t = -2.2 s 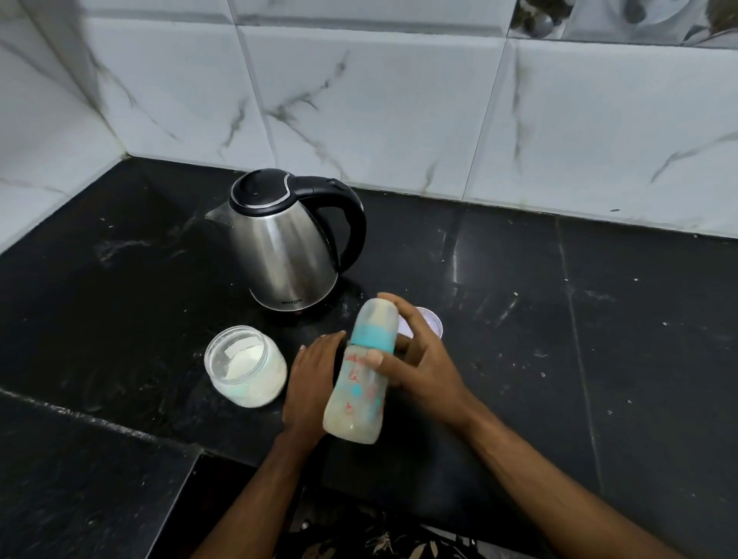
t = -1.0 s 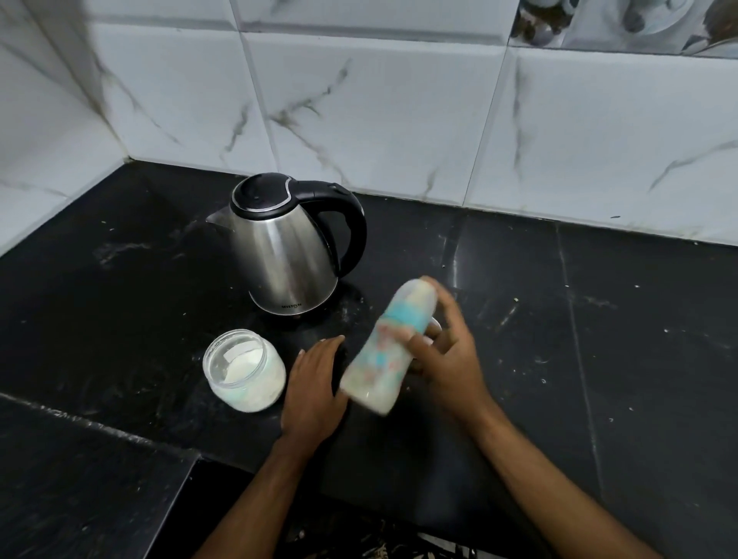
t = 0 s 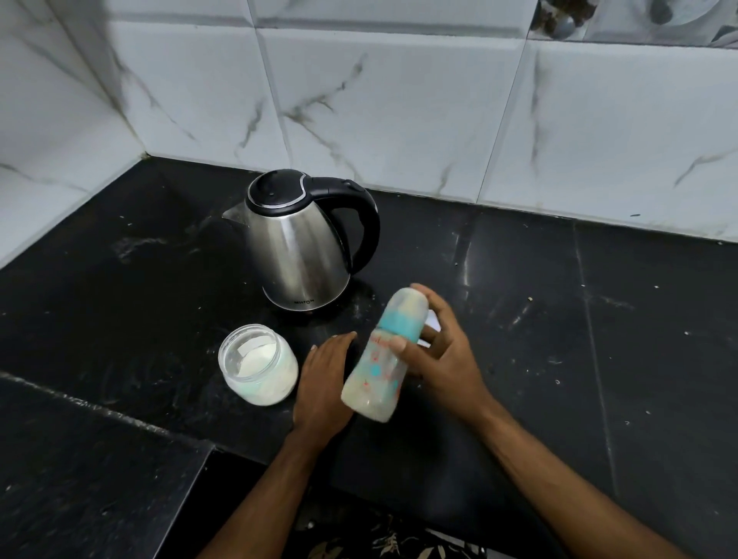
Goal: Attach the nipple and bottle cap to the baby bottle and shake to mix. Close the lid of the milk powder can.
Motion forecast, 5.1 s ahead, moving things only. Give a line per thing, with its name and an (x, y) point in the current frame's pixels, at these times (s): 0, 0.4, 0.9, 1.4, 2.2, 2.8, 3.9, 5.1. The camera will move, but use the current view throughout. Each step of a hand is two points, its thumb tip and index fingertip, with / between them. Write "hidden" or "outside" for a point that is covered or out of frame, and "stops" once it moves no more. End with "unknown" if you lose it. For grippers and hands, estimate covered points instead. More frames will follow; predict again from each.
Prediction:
baby bottle with teal collar: (386, 355) (401, 343) (454, 299) (392, 368) (362, 298) stops
round lavender jar lid: (430, 325) (430, 325) (430, 325) (430, 325) (430, 325) (419, 337) (238, 398) (38, 414)
left hand: (366, 374)/(353, 339) (362, 369)/(351, 336) (361, 363)/(351, 334) (363, 371)/(350, 336) (362, 363)/(350, 335) (363, 381)/(352, 350) (333, 399)/(318, 363) (273, 378)/(234, 335)
right hand: (392, 341)/(410, 290) (401, 325)/(427, 283) (462, 281)/(477, 268) (388, 353)/(412, 298) (350, 312)/(363, 261) (412, 351)/(420, 308) (305, 378)/(339, 321) (232, 382)/(210, 328)

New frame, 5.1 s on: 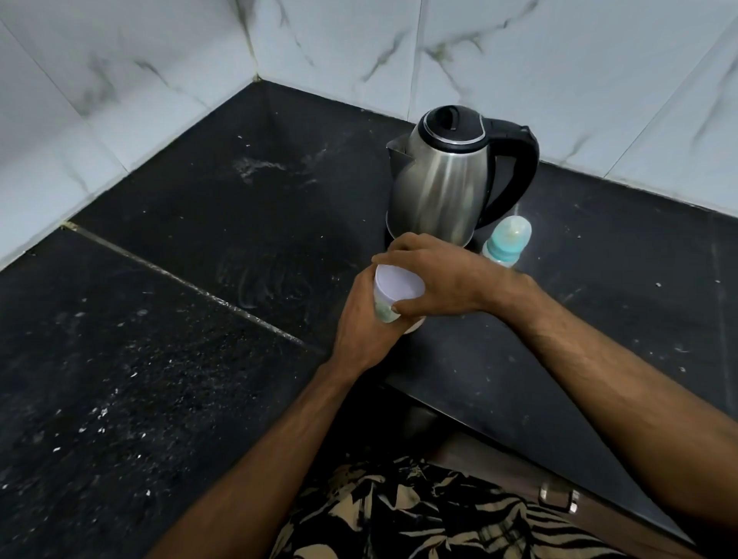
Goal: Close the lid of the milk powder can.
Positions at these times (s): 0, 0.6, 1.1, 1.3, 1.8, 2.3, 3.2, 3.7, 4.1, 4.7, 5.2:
round lavender jar lid: (399, 284) (409, 274) (411, 275) (410, 275) (412, 264) (410, 274) stops
right hand: (393, 307)/(370, 254) (403, 302)/(386, 243) (400, 303)/(387, 248) (397, 303)/(387, 247) (398, 290)/(392, 238) (392, 301)/(401, 250) (405, 308)/(384, 254) (390, 300)/(387, 244) (400, 290)/(392, 235) (406, 309)/(372, 253) (394, 304)/(378, 252)

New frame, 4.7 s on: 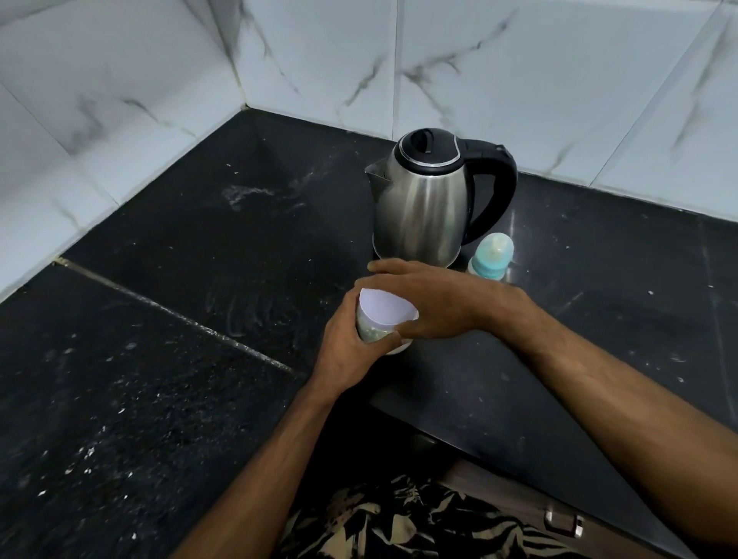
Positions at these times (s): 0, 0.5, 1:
right hand: (390, 334)/(354, 278) (378, 328)/(360, 276) (373, 326)/(368, 278)

